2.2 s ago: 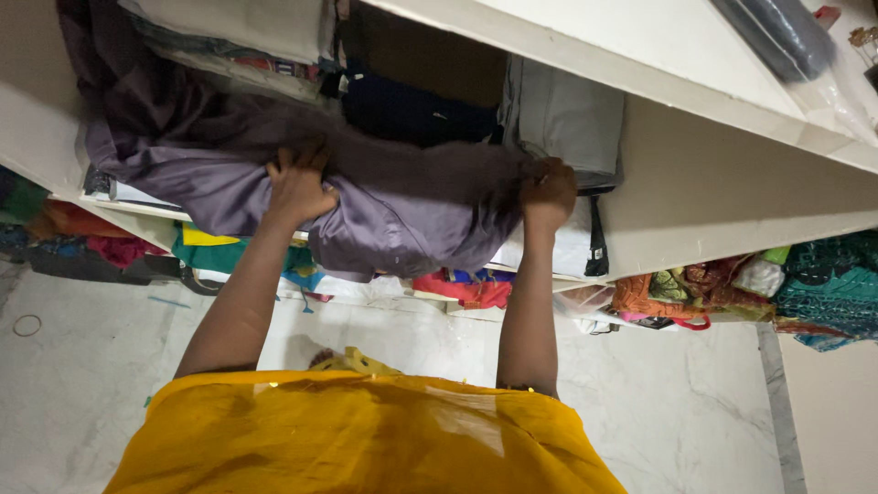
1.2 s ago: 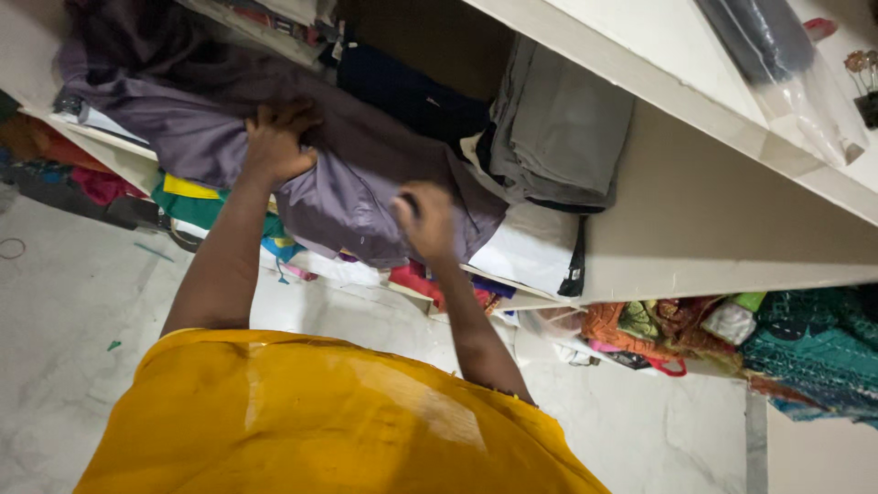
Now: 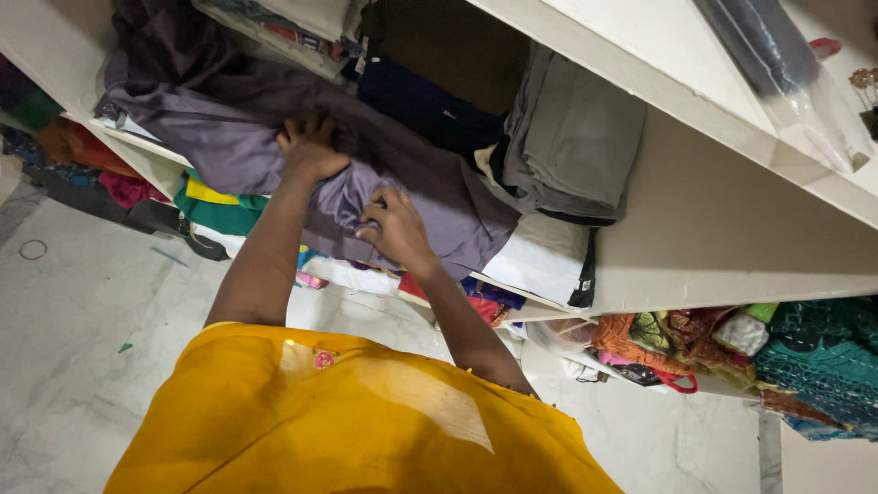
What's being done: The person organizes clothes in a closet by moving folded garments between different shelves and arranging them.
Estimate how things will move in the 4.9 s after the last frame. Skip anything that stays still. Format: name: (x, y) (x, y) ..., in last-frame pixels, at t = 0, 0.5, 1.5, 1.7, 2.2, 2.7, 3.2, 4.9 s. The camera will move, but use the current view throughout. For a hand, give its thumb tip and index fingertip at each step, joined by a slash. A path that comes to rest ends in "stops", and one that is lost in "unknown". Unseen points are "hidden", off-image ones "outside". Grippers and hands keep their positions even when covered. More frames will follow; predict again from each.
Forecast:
mauve satin garment: (322, 162) (328, 162) (333, 162) (334, 164) (333, 165) (330, 158) (331, 157) (337, 134)
left hand: (349, 154)/(334, 117) (366, 153)/(334, 112) (367, 154)/(346, 117) (368, 155)/(346, 118) (369, 149)/(346, 121) (364, 144)/(336, 110) (354, 133)/(332, 102) outside
right hand: (359, 239)/(366, 217) (483, 177)/(488, 171) (499, 205)/(519, 204) (417, 200)/(422, 213) (452, 192)/(447, 176) (473, 182)/(486, 190) (495, 203)/(524, 185) (331, 148)/(346, 120)

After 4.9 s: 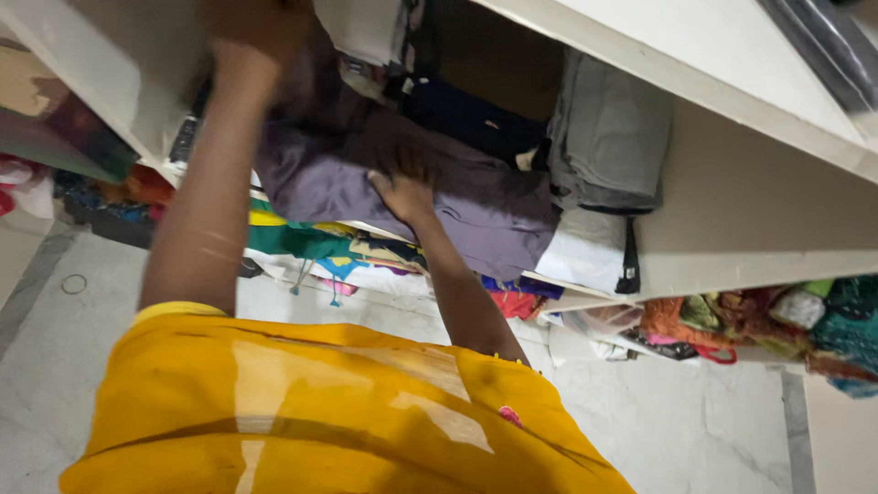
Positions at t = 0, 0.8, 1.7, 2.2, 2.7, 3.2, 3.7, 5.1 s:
mauve satin garment: (384, 172) (445, 191) (397, 185) (408, 184) (405, 177) (395, 183) (390, 181) (390, 135)
left hand: outside (399, 174)/(380, 143) (321, 122)/(300, 101) (331, 144)/(306, 117) (334, 160)/(305, 152) (323, 172)/(326, 162) (302, 156)/(323, 157) (363, 123)/(337, 123)
right hand: (373, 182)/(385, 152) (515, 191)/(520, 183) (495, 190)/(508, 183) (523, 201)/(570, 194) (455, 179)/(466, 164) (437, 188)/(450, 150) (439, 181)/(450, 168) (454, 154)/(463, 116)

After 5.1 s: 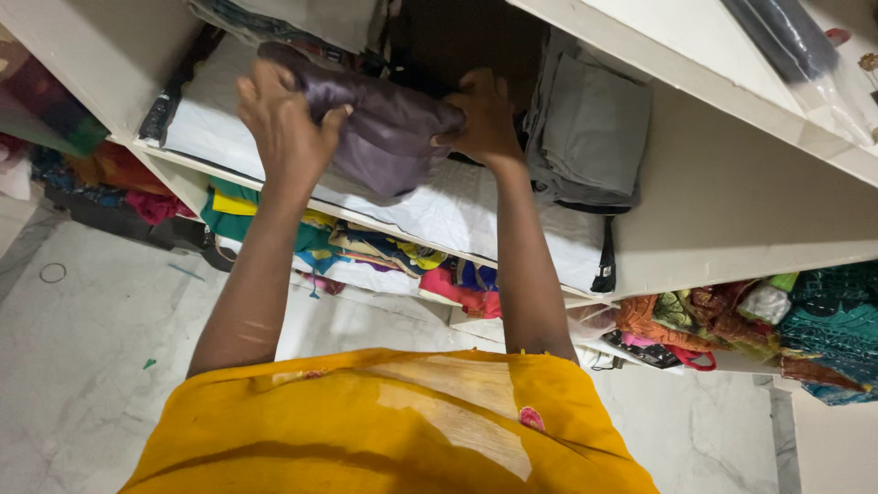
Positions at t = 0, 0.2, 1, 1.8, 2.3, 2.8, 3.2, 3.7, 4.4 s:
mauve satin garment: (373, 126) (381, 119) (416, 199) (414, 205) (571, 164) (611, 149) (612, 136) (616, 145) (649, 147)
left hand: (344, 112)/(318, 110) (373, 131)/(357, 115) (381, 158)/(360, 141) (393, 183)/(369, 149) (530, 136)/(539, 129) (608, 77)/(602, 73) (636, 67)/(644, 38) (629, 75)/(637, 53) (628, 168)/(638, 155)
right hand: (439, 150)/(449, 111) (440, 126)/(448, 91) (489, 193)/(489, 191) (457, 209)/(470, 187) (635, 166)/(656, 157) (678, 130)/(695, 122) (670, 124)/(687, 118) (684, 118)/(703, 115) (643, 163)/(696, 140)

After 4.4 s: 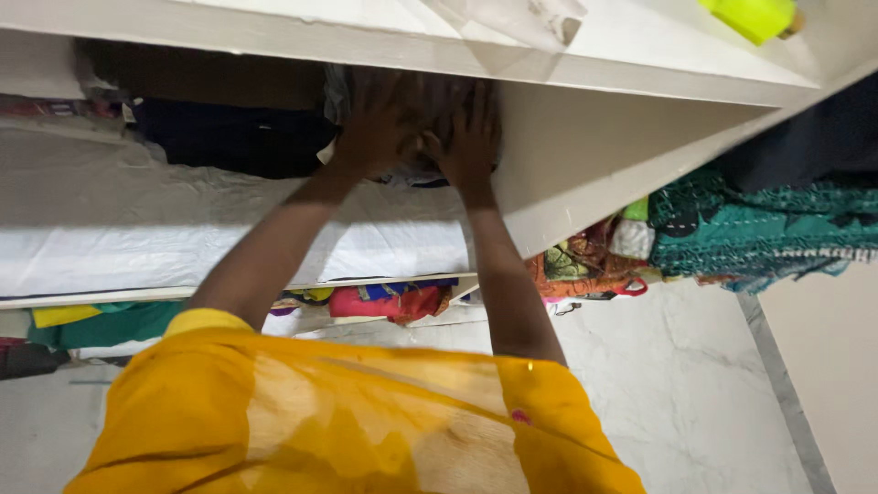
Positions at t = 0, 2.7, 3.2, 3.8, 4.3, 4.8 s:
mauve satin garment: (423, 113) (425, 95) (425, 95) (425, 95) (425, 95) hidden
maroon folded garment: hidden hidden hidden outside (533, 314) (362, 156)

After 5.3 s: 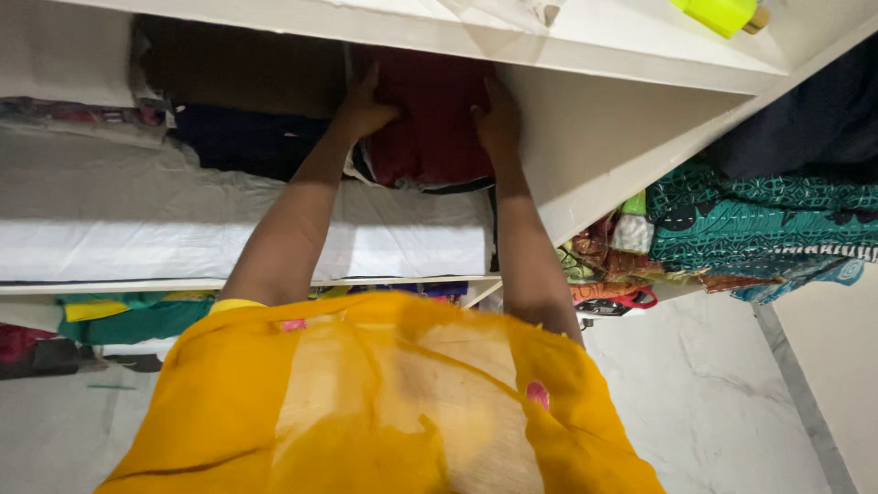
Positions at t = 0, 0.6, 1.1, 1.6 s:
left hand: (400, 111)/(367, 57) (427, 107)/(411, 71) (441, 123)/(426, 83) (586, 207)/(570, 146)
right hand: (473, 106)/(488, 74) (454, 104)/(473, 77) (462, 124)/(479, 93) (575, 178)/(594, 143)

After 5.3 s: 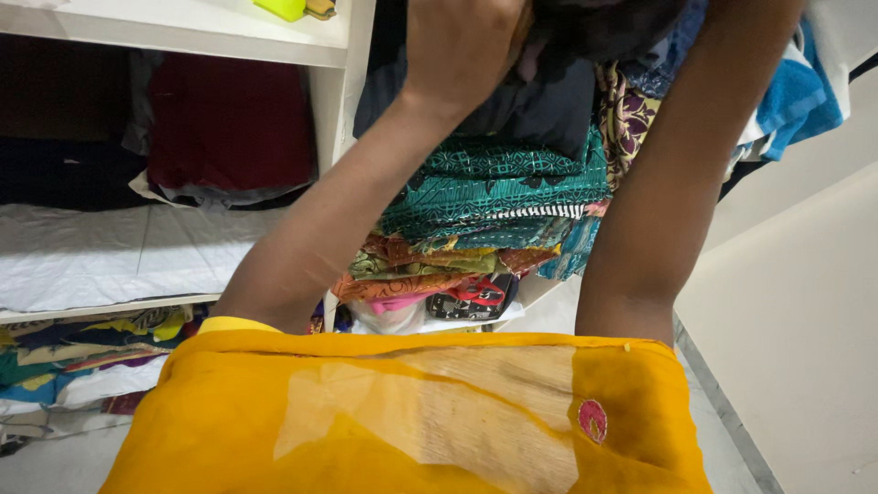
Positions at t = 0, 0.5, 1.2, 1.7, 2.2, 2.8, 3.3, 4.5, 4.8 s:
dark purple patterned garment: hidden (536, 27) (505, 71) (467, 111) (12, 212) outside (12, 254) outside outside

